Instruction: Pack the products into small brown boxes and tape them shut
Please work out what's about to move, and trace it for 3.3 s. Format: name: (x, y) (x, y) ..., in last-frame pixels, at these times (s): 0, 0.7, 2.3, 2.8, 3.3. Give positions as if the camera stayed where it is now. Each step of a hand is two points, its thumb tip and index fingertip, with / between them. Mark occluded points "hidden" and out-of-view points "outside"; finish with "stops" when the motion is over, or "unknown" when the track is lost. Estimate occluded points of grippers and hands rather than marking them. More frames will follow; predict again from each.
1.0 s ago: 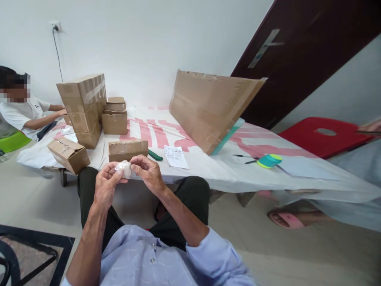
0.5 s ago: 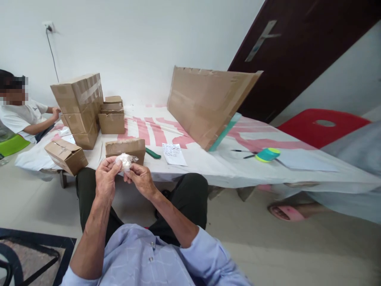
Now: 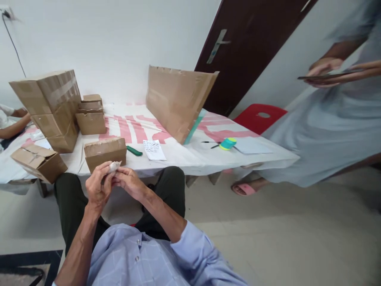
crumpled wad of clear tape: (114, 167) (114, 180) (176, 148) (178, 147) (134, 152)
left hand: (111, 173)/(112, 170) (123, 180)/(127, 178) unknown
right hand: (111, 173)/(109, 175) (112, 190)/(109, 178) (172, 149)/(173, 145) (175, 147)/(175, 145) (140, 152)/(137, 156)

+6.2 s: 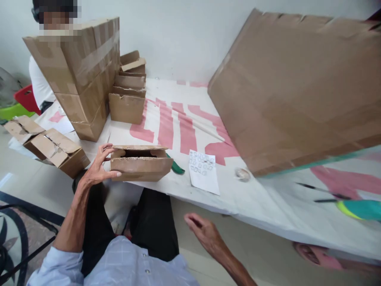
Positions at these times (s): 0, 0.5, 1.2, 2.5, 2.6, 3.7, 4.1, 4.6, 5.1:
small brown box with loose flaps: (140, 163) (143, 170) (146, 175) (151, 166) stops
red snack packet: hidden hidden (147, 177) (159, 147) (156, 148) (141, 118) (141, 116) (135, 121) (149, 61)
left hand: (121, 175)/(117, 152) (128, 195)/(126, 158) (136, 186)/(131, 157) (135, 166)/(123, 129) (139, 163)/(133, 131) (134, 123)/(127, 121) (133, 124)/(128, 121) (130, 129)/(122, 128) (132, 83)/(122, 77)
right hand: (183, 218)/(185, 226) (161, 175)/(152, 170) (149, 199)/(149, 200) (173, 139)/(169, 144) (170, 139)/(165, 142) (152, 120)/(152, 120) (152, 119)/(153, 119) (152, 129)/(154, 128) (182, 68)/(182, 71)

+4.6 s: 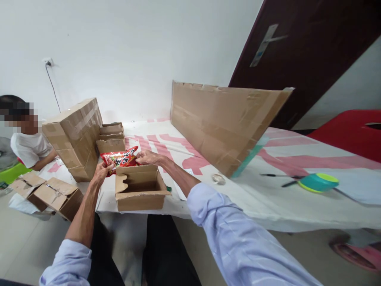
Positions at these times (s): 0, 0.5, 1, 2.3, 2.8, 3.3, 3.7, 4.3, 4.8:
small brown box with loose flaps: (141, 190) (141, 190) (141, 190) (128, 168) (116, 161) (115, 153) (116, 146) (118, 153) (118, 153)
red snack packet: (120, 159) (117, 127) (124, 162) (120, 149) hidden hidden hidden hidden hidden
green utility knife: (169, 189) (169, 189) (169, 189) (169, 189) (169, 189) (158, 177) (158, 177) (162, 185) (160, 188)
left hand: (118, 165)/(113, 165) (110, 139)/(105, 136) (120, 165)/(115, 166) (116, 199)/(114, 198) (125, 173)/(122, 178) (124, 161)/(121, 166) (125, 153)/(122, 157) (123, 191)/(122, 184) (50, 195)/(42, 196)
right hand: (134, 162)/(136, 161) (136, 126)/(138, 126) (135, 159)/(140, 162) (136, 159)/(138, 158) (140, 169)/(139, 163) (160, 190)/(157, 185) (161, 190)/(157, 186) (163, 192)/(161, 185) (165, 195)/(163, 190)

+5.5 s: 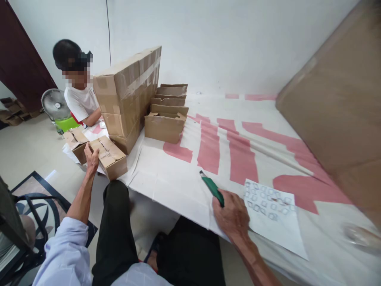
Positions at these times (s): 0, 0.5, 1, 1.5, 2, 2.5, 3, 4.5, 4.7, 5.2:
green utility knife: (213, 188) (213, 191) (215, 193) (216, 194) (216, 190) (229, 204) hidden hidden hidden hidden
small brown box with taped seam: (108, 157) (134, 164) (166, 183) (167, 183) (169, 181) (167, 181) (184, 182) (176, 180) stops
left hand: (97, 149)/(90, 142) (121, 159)/(107, 149) (147, 185)/(135, 171) (146, 185)/(138, 171) (146, 190)/(142, 162) (145, 191)/(144, 163) (161, 203)/(158, 163) (172, 204)/(169, 168) stops
right hand: (215, 197)/(215, 190) (216, 200)/(216, 193) (217, 201)/(217, 194) (216, 201)/(217, 194) (218, 196)/(218, 191) (188, 190)/(187, 178) (227, 193)/(213, 183) (179, 177)/(179, 181) (179, 176)/(177, 180) (180, 175)/(179, 177)

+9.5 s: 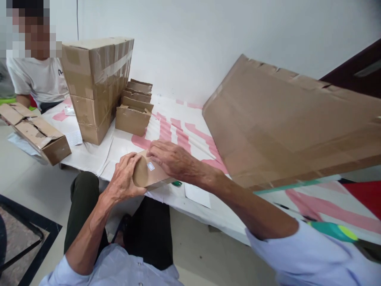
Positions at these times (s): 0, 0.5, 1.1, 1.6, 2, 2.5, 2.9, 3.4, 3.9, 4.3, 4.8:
right hand: (152, 157)/(148, 162) (150, 162)/(151, 166) (152, 160)/(152, 164) (153, 161)/(152, 165) (153, 161)/(152, 162) (153, 161)/(152, 163) (152, 162)/(153, 164) (157, 160)/(155, 165) (154, 163)/(152, 163) (154, 160)/(153, 164) (156, 161)/(155, 166)

